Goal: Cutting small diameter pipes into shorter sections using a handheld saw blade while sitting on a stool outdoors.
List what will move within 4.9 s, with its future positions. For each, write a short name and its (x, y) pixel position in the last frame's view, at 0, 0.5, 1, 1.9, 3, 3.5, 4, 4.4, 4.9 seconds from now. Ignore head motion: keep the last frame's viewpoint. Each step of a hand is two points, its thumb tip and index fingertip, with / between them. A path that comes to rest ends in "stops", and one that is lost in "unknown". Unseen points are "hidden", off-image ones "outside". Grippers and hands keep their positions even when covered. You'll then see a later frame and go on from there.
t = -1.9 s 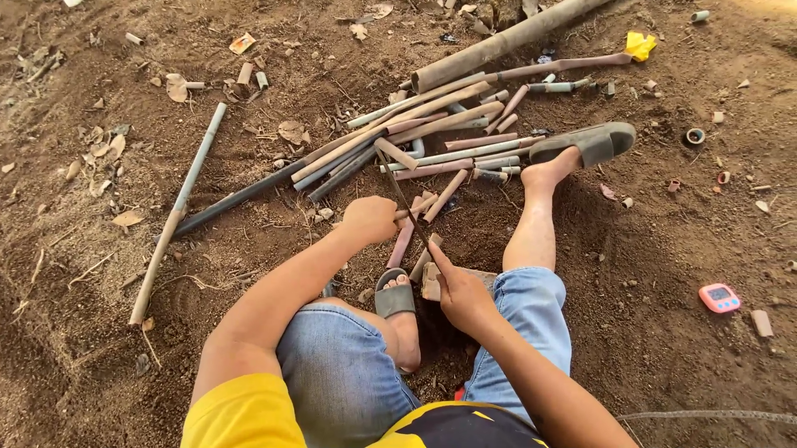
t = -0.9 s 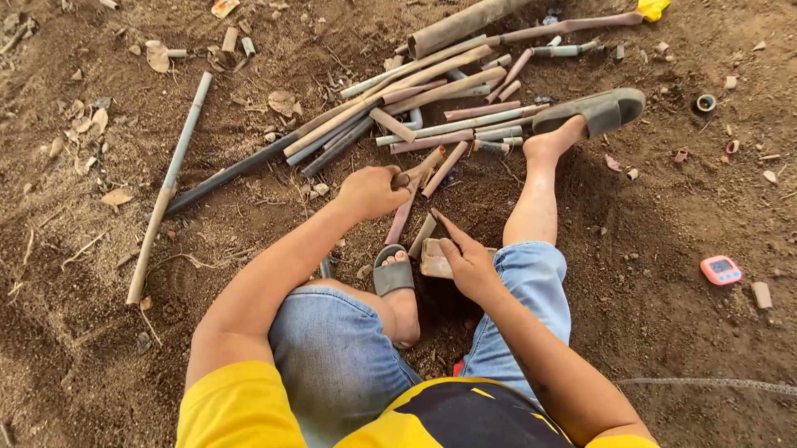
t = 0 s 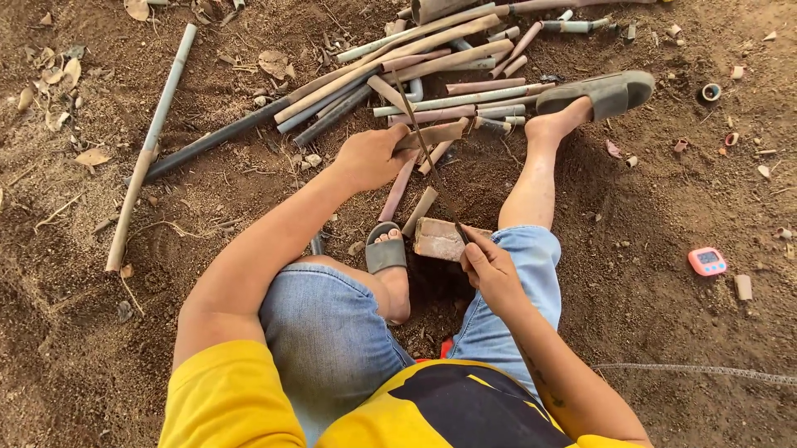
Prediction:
dark hacksaw blade: (426, 152) (418, 161) (420, 165) (418, 167) (415, 167) stops
short brownish pipe piece: (427, 136) (418, 135) (418, 136) (413, 136) (413, 146) (411, 143) (413, 146) (418, 147) (412, 144)
left hand: (412, 155)/(404, 145) (404, 149)/(397, 150) (403, 154)/(393, 149) (397, 162)/(387, 161) stops
right hand: (470, 244)/(459, 226) (468, 250)/(457, 232) (469, 248)/(458, 230) (457, 241)/(449, 219) stops

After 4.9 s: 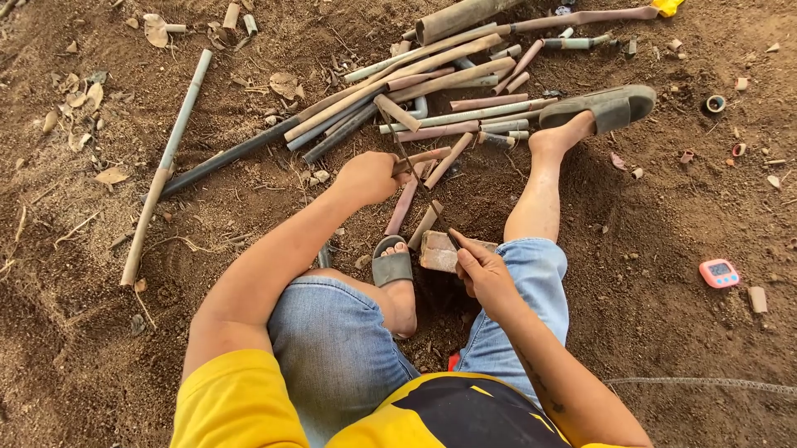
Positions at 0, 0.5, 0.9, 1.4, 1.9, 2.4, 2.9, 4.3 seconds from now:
dark hacksaw blade: (417, 178) (415, 165) (416, 171) (417, 158) (415, 164) (416, 158) (416, 172) (418, 172)

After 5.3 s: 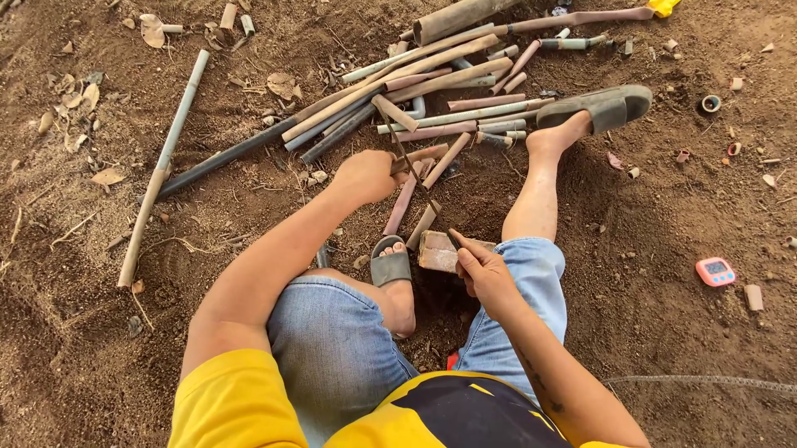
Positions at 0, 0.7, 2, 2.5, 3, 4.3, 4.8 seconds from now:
short brownish pipe piece: (415, 157) (420, 164) (415, 154) (424, 162) (417, 156) (420, 161) (430, 170)

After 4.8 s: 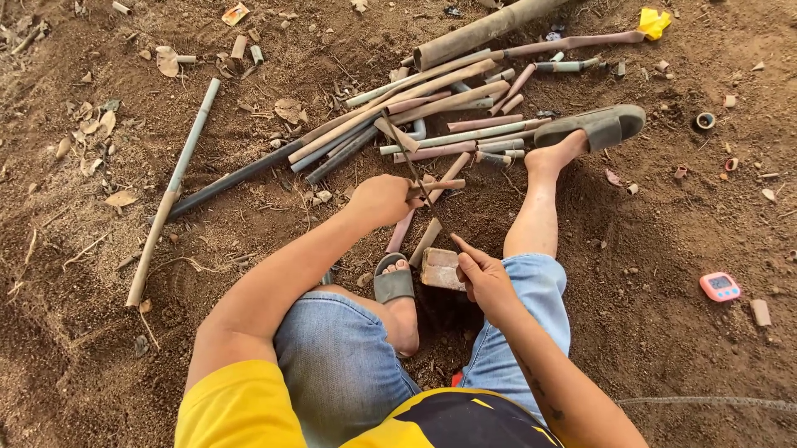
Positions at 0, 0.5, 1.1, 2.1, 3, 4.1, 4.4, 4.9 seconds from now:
short brownish pipe piece: (430, 187) (424, 177) (422, 175) (420, 172) (429, 180) (420, 183) (419, 184) (403, 160)
left hand: (412, 205)/(403, 202) (411, 199)/(402, 198) (409, 200)/(400, 199) (404, 195)/(397, 194) (412, 198)/(401, 199) (410, 209)/(396, 207) (413, 211)/(395, 210) (392, 180)/(382, 184)

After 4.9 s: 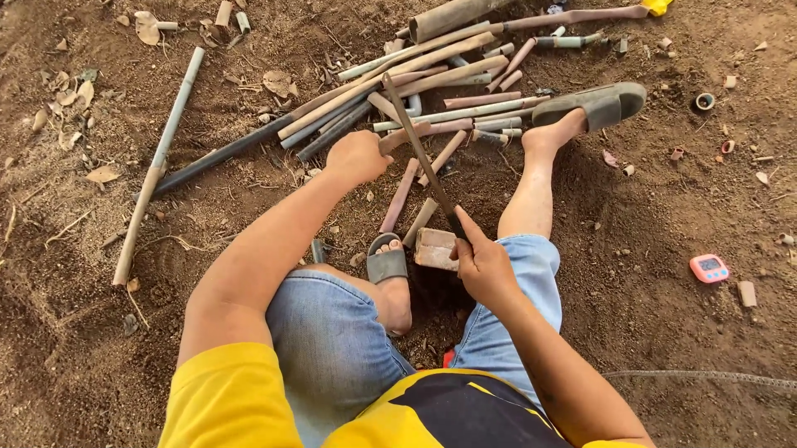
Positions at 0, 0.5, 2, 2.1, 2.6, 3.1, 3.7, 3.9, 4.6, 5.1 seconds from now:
dark hacksaw blade: (420, 149) (410, 173) (404, 167) (405, 164) (401, 168) (406, 167) (406, 166) (401, 166) (399, 172) (401, 176)
short brownish pipe piece: (398, 138) (395, 167) (401, 174) (403, 172) (396, 168) (401, 169) (403, 169) (397, 165) (397, 172) (400, 181)
left hand: (388, 159)/(377, 163) (389, 176)/(372, 182) (395, 188)/(381, 187) (396, 187)/(382, 186) (393, 184)/(378, 184) (394, 180)/(380, 185) (394, 181)/(379, 188) (391, 179)/(376, 185) (390, 186)/(376, 191) (389, 196)/(378, 200)
right hand: (461, 241)/(457, 207) (455, 262)/(442, 226) (448, 258)/(435, 221) (449, 257)/(435, 220) (450, 258)/(435, 222) (451, 257)/(438, 221) (450, 256)/(438, 219) (450, 255)/(436, 219) (444, 259)/(432, 221) (436, 267)/(431, 220)

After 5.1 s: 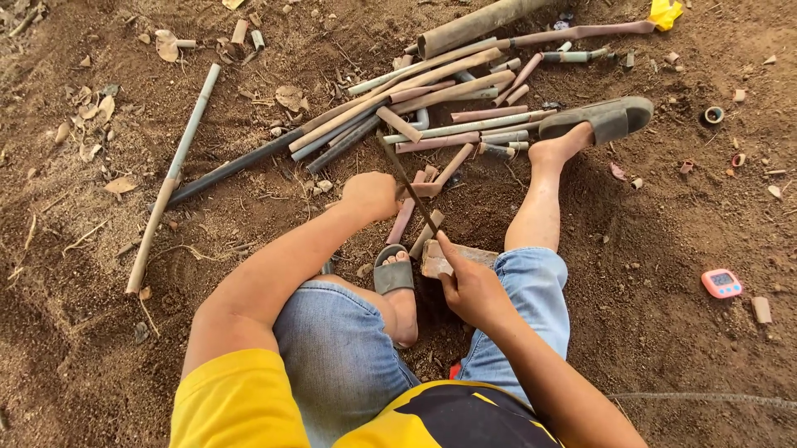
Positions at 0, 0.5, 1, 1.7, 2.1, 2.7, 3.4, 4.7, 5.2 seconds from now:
short brownish pipe piece: (407, 190) (412, 191) (409, 183) (411, 178) stops
left hand: (396, 205)/(385, 208) (398, 203)/(388, 207) (397, 196)/(387, 199) (401, 189)/(388, 194) (398, 187)/(384, 194) (404, 194)/(389, 195) (405, 194)/(391, 197) (411, 195)/(392, 199) (402, 191)/(388, 197)

